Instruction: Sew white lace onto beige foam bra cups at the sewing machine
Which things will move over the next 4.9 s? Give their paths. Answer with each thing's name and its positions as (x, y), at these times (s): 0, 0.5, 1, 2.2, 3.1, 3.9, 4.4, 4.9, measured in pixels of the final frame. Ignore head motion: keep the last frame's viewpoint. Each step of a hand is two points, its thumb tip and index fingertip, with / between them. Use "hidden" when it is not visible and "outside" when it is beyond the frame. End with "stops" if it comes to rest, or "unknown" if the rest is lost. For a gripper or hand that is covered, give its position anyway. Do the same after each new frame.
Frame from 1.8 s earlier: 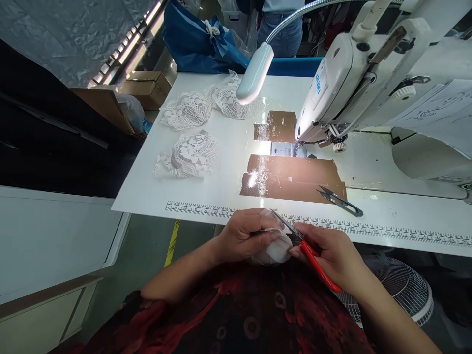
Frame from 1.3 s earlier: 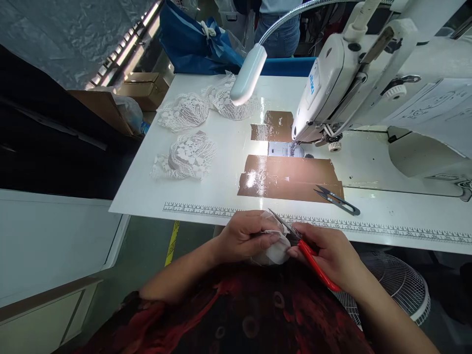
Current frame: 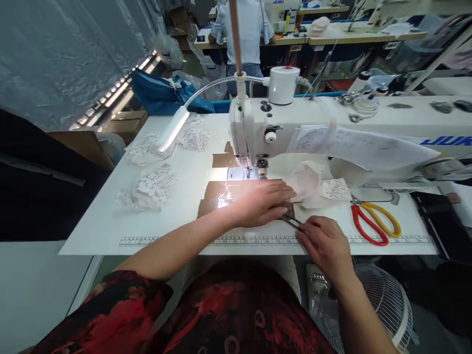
black thread snips: (296, 224) (277, 205) (284, 209) (291, 212) stops
beige bra cup with white lace: (151, 187) (151, 187) (144, 195) (205, 220) (192, 222) (220, 232) (257, 217) (210, 229)
beige bra cup with white lace: hidden hidden hidden (108, 200) (107, 201) (172, 222) (116, 199) (116, 199)
left hand: (282, 212)/(295, 199) (218, 281)/(232, 269) (131, 180)/(137, 185) (191, 222)/(190, 197) (150, 198)/(149, 182) (194, 225)/(200, 206) unknown
right hand: (298, 232)/(296, 226) (280, 217)/(276, 208) (288, 226)/(283, 214) (215, 232)/(210, 236) (208, 226)/(211, 212) (212, 238)/(217, 224) (251, 247)/(244, 244) (234, 235)/(243, 234)

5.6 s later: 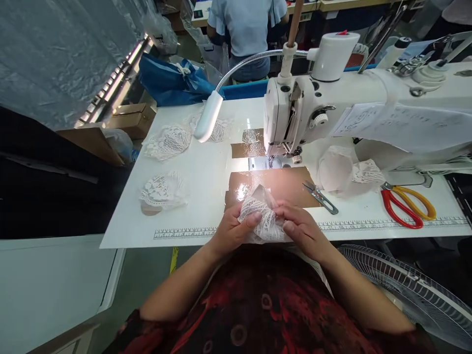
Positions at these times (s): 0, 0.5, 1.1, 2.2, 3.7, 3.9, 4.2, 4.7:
beige bra cup with white lace: (262, 215) (253, 219) (241, 221) (247, 234) (230, 229) (222, 217) (236, 171) (256, 177)
left hand: (261, 215)/(260, 218) (253, 219)/(259, 218) (246, 240)/(248, 201) (258, 221)/(250, 225) (256, 218)/(254, 221) (237, 202)/(234, 207) (246, 168)/(244, 176) (268, 182)/(269, 189)
right hand: (277, 227)/(266, 224) (271, 223)/(268, 218) (259, 224)/(262, 228) (256, 217)/(263, 227) (254, 212)/(259, 220) (273, 202)/(271, 202) (288, 185)/(284, 187) (277, 184)/(269, 185)

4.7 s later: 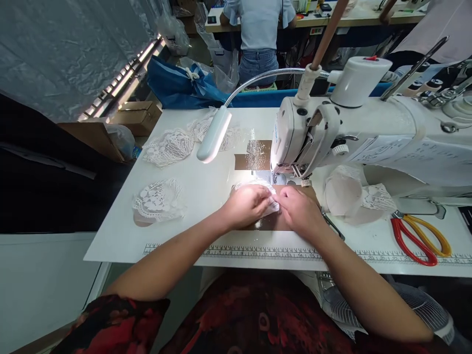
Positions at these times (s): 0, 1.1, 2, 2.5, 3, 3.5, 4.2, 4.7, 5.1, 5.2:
beige bra cup with white lace: (262, 199) (255, 186) (252, 177) (216, 186) stops
beige bra cup with white lace: (158, 203) (158, 203) (158, 203) (186, 217) (223, 236) (270, 226) (267, 218) (263, 223) (265, 229) (263, 232)
left hand: (273, 201)/(273, 207) (266, 189)/(272, 183) (259, 185)/(267, 173) unknown
right hand: (281, 202)/(272, 201) (283, 198)/(271, 189) (280, 194)/(272, 186) (280, 195)/(273, 189) (233, 272)/(229, 229) (285, 231)/(278, 219) (272, 237)/(272, 214) (274, 239)/(268, 235) (275, 241)/(268, 240) (274, 252)/(272, 248)

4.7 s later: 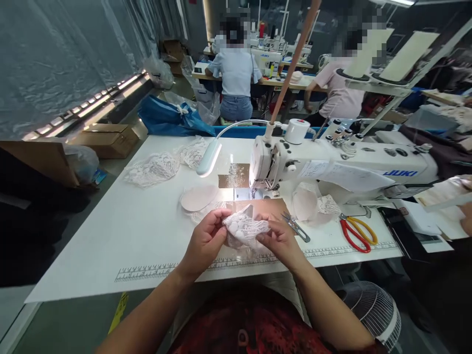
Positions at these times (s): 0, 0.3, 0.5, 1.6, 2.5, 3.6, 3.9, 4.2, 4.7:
beige bra cup with white lace: (201, 202) (201, 202) (201, 202) (201, 202) (183, 205) (167, 206) stops
beige bra cup with white lace: (246, 231) (247, 236) (245, 240) (237, 241) (251, 243) (248, 254) (242, 258) (243, 261) (246, 261)
left hand: (230, 225)/(232, 213) (241, 236)/(240, 214) (246, 247)/(244, 231) (247, 248)/(245, 230) (189, 215)/(186, 203) (245, 246)/(249, 243) (244, 241)/(246, 244) (245, 244)/(245, 249) (247, 242)/(245, 249)
right hand: (255, 237)/(250, 238) (256, 238)/(251, 240) (256, 245)/(254, 245) (264, 248)/(256, 246) (258, 244)/(259, 241) (253, 237)/(255, 239) (249, 241)/(251, 244) (248, 240)/(250, 244) (248, 239)/(249, 237)

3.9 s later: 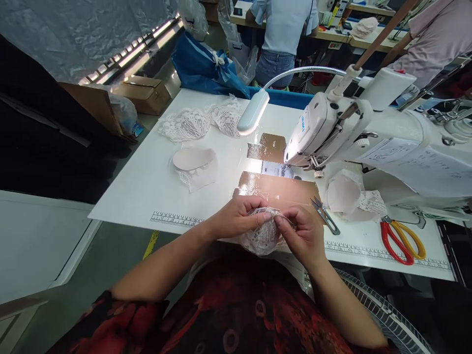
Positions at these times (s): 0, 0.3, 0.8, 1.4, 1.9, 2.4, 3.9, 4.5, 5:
beige bra cup with white lace: (262, 231) (264, 234) (267, 234) (271, 231) (234, 156) (264, 176) (262, 165) (274, 205) (266, 200)
left hand: (274, 217)/(273, 220) (274, 220)/(271, 224) (276, 218)/(270, 224) (284, 217)/(274, 224) (247, 157)/(242, 166) (283, 195)/(276, 198) (266, 175)/(277, 169) (276, 199)/(283, 195) (276, 192)/(281, 181)
right hand: (277, 218)/(278, 222) (276, 217)/(277, 222) (276, 215)/(276, 214) (282, 213)/(280, 217) (312, 204)/(307, 199) (287, 190)/(278, 188) (290, 191)/(279, 183) (292, 193)/(281, 183) (291, 192)/(283, 185)

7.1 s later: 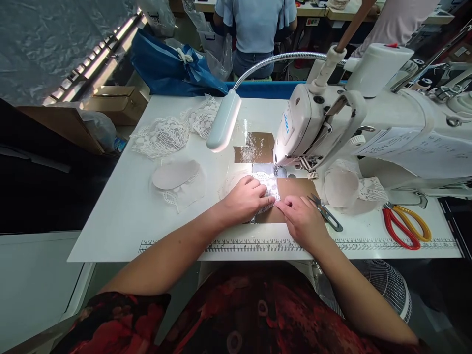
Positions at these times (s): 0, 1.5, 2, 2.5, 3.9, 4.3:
beige bra cup with white lace: (254, 192) (255, 190) (252, 175) (252, 169) (256, 198) (254, 197)
left hand: (264, 201)/(273, 200) (263, 197)/(274, 191) (262, 183)/(273, 177) (259, 179)/(273, 178) (273, 189)/(274, 181) (267, 188)/(273, 182)
right hand: (288, 211)/(276, 205) (289, 205)/(278, 202) (287, 193)/(275, 188) (286, 189)/(273, 180) (284, 191)/(273, 187) (284, 192)/(273, 187)

